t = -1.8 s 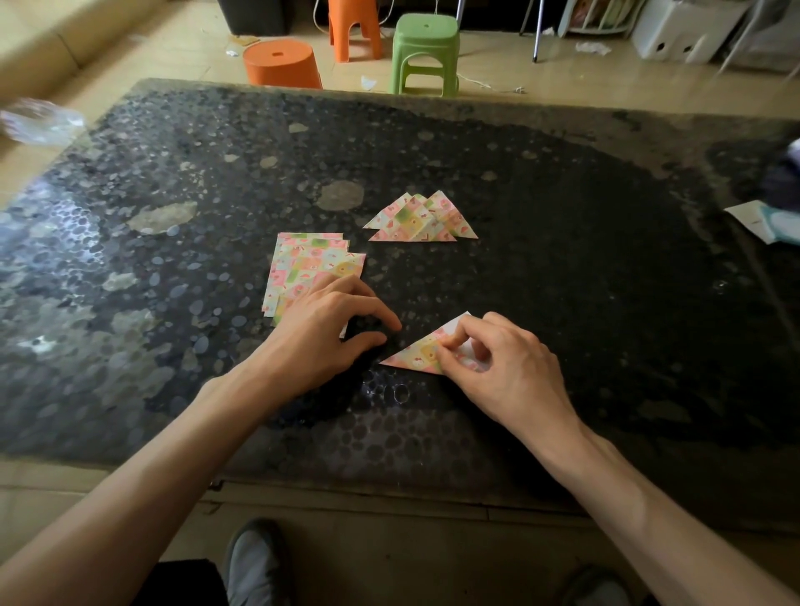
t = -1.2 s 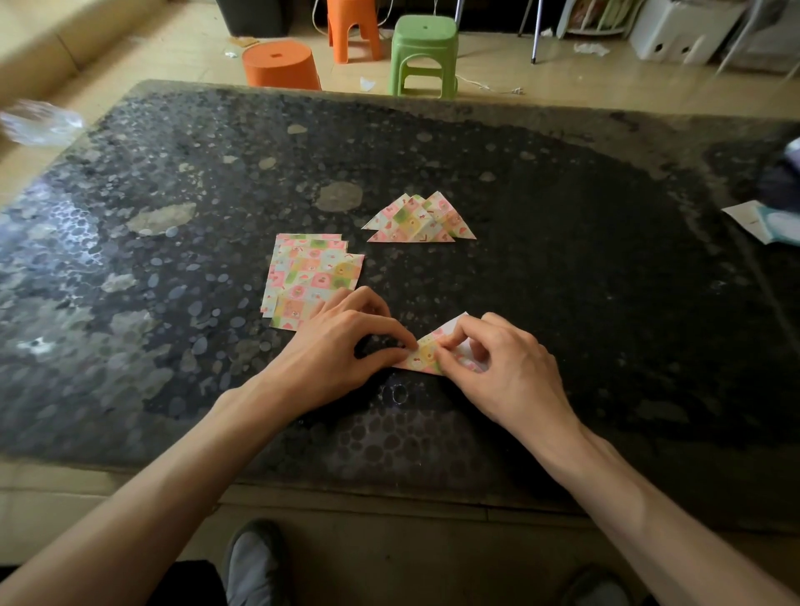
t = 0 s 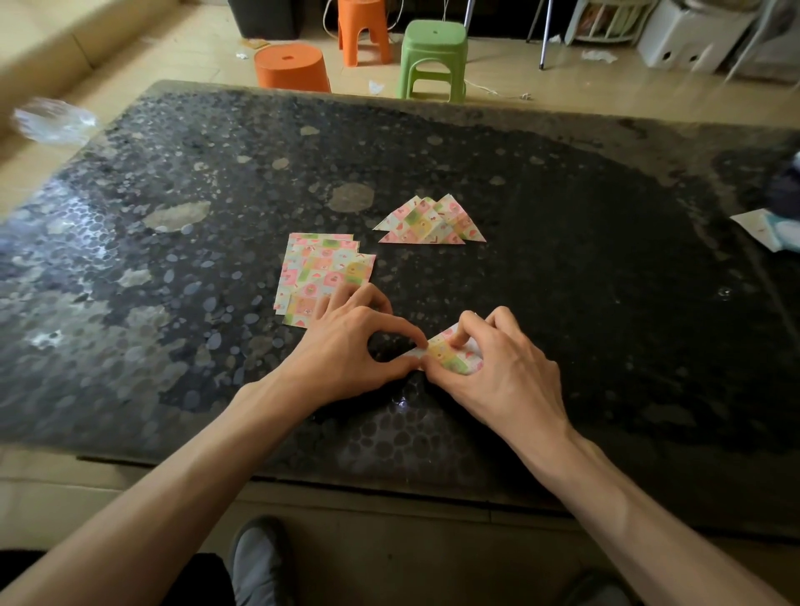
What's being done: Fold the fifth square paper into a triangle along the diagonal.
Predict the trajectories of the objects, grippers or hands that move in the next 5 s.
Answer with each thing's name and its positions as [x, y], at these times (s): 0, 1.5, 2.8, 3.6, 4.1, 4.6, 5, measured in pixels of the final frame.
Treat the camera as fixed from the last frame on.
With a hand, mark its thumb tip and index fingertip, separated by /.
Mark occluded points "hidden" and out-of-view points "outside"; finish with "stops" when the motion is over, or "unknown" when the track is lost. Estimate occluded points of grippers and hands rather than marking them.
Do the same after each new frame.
pink and green patterned origami paper: [448, 350] [451, 350] [455, 350] [455, 350] [465, 352] stops
left hand: [428, 357]/[429, 336] [423, 354]/[424, 347] [437, 363]/[423, 348] [452, 365]/[421, 347] [457, 365]/[422, 347] [447, 364]/[419, 350] [411, 359]/[382, 349]
right hand: [413, 360]/[458, 348] [414, 363]/[458, 347] [439, 368]/[455, 347] [453, 368]/[452, 340] [470, 375]/[494, 306] [484, 381]/[496, 307] [485, 384]/[492, 306]

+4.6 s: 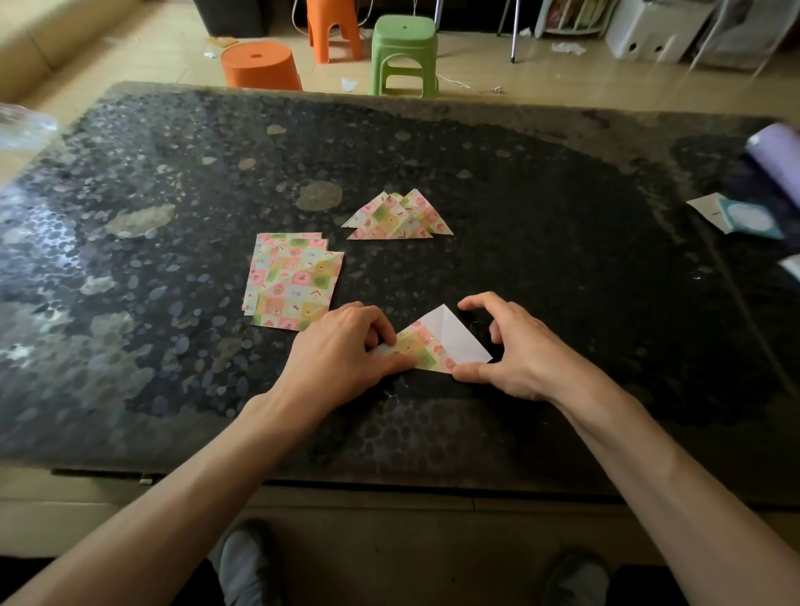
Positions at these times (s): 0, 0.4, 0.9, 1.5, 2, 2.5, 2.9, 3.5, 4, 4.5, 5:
pink and green patterned origami paper: [436, 344] [436, 343] [433, 341] [429, 337] [427, 342] stops
left hand: [415, 356]/[388, 344] [380, 353]/[351, 345] [382, 353]/[354, 341] [406, 344]/[406, 331] [413, 354]/[409, 342] [412, 358]/[411, 343] [412, 367]/[415, 344] [418, 375]/[408, 361] [419, 374]/[419, 346] [419, 374]/[417, 342] [410, 368]/[420, 346]
right hand: [452, 371]/[462, 298] [453, 374]/[459, 297] [423, 360]/[462, 300] [453, 325]/[451, 308] [451, 372]/[433, 349] [437, 390]/[428, 376] [423, 372]/[427, 366] [425, 361]/[435, 360] [422, 361]/[434, 357] stops

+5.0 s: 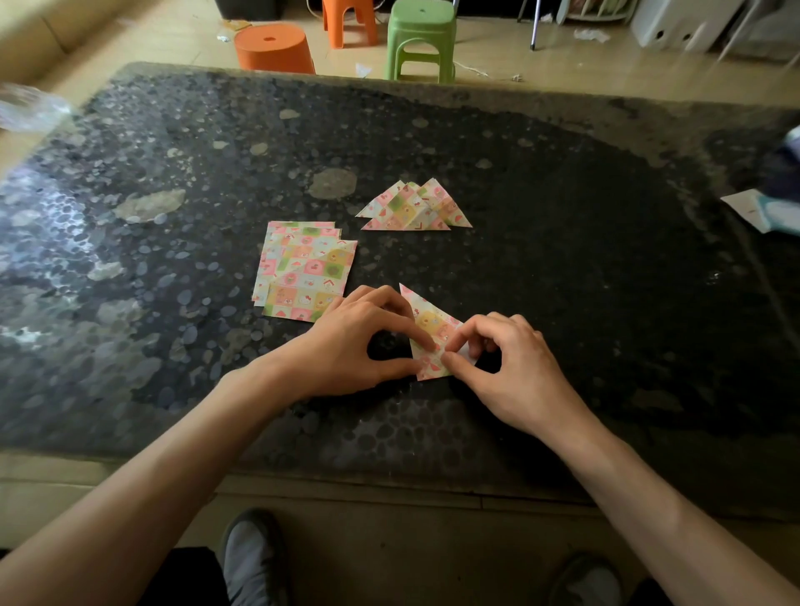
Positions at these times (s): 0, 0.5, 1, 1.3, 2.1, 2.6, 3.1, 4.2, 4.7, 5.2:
left hand: [426, 367]/[437, 344] [439, 367]/[438, 350] [440, 373]/[438, 350] [441, 373]/[439, 350] [441, 373]/[438, 350] [445, 369]/[435, 349] [442, 370]/[433, 347] [428, 375]/[435, 341] [445, 366]/[431, 296] [422, 340]/[424, 274]
right hand: [441, 354]/[451, 351] [442, 353]/[452, 351] [440, 354]/[450, 353] [433, 365]/[449, 359] [430, 372]/[446, 356] [434, 372]/[446, 359] [464, 373]/[453, 356] [462, 373]/[453, 344] [470, 339]/[471, 307] [451, 347]/[455, 301]

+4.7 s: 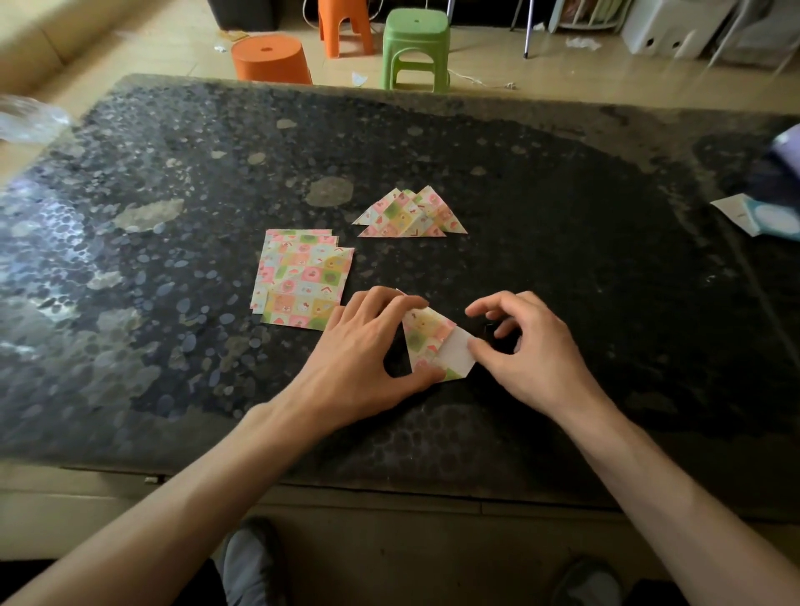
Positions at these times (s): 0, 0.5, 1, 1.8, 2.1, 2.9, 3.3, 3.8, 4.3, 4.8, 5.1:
pink and green patterned origami paper: [435, 342] [436, 336] [418, 334] [425, 339] [421, 336] [424, 340] stops
left hand: [442, 370]/[427, 302] [418, 345]/[419, 280] [386, 310]/[405, 295] [410, 354]/[419, 348] [405, 376]/[401, 368] [412, 355]/[396, 361] [413, 360]/[390, 367] [412, 362]/[386, 369] [412, 361]/[417, 355] [408, 369]/[422, 352] [408, 372]/[423, 353]
right hand: [466, 344]/[466, 312] [448, 351]/[451, 306] [456, 364]/[431, 359] [422, 381]/[409, 372] [422, 368]/[410, 368] [434, 351]/[452, 354] [436, 352]/[451, 352] [438, 353]/[453, 351] [435, 355]/[449, 346] [403, 367]/[439, 351] [396, 373]/[437, 349]

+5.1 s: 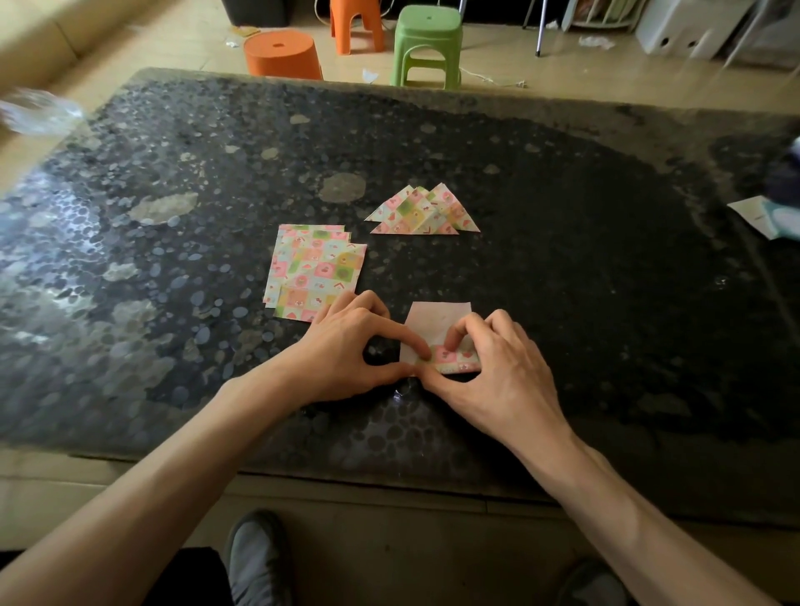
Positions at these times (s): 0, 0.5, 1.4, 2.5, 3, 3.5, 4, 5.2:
left hand: [421, 369]/[436, 350] [421, 370]/[435, 351] [427, 361]/[433, 352] [441, 363]/[432, 350] [455, 366]/[426, 356] [436, 367]/[412, 351] [436, 364]/[436, 333] [429, 367]/[447, 344]
right hand: [408, 370]/[449, 347] [405, 371]/[448, 346] [425, 362]/[448, 342] [441, 363]/[465, 326] [462, 368]/[472, 325] [469, 364]/[469, 321] [463, 351]/[477, 278] [476, 348]/[470, 335]

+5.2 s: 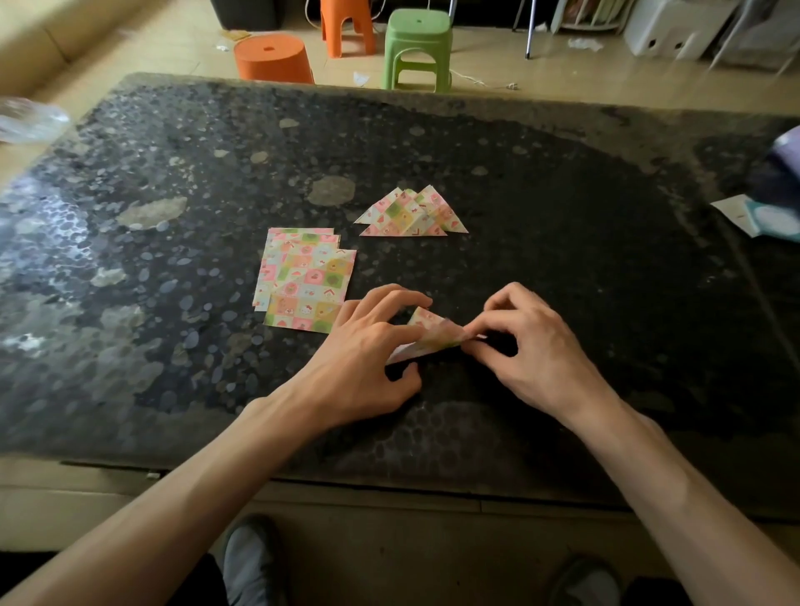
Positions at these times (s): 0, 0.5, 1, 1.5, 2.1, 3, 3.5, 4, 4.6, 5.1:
left hand: [417, 367]/[436, 344] [420, 334]/[392, 354] [419, 343]/[393, 328] [419, 346]/[423, 319] [434, 358]/[428, 319] [428, 345]/[433, 323] [429, 344]/[432, 323] [430, 342]/[426, 292] [422, 353]/[416, 309] [415, 356]/[419, 332]
right hand: [464, 348]/[458, 335] [444, 340]/[442, 339] [440, 340]/[443, 332] [442, 337]/[434, 329] [446, 333]/[435, 322] [440, 337]/[443, 326] [445, 330]/[442, 322] [444, 334]/[440, 322] [445, 331]/[433, 319] [443, 332]/[433, 324]

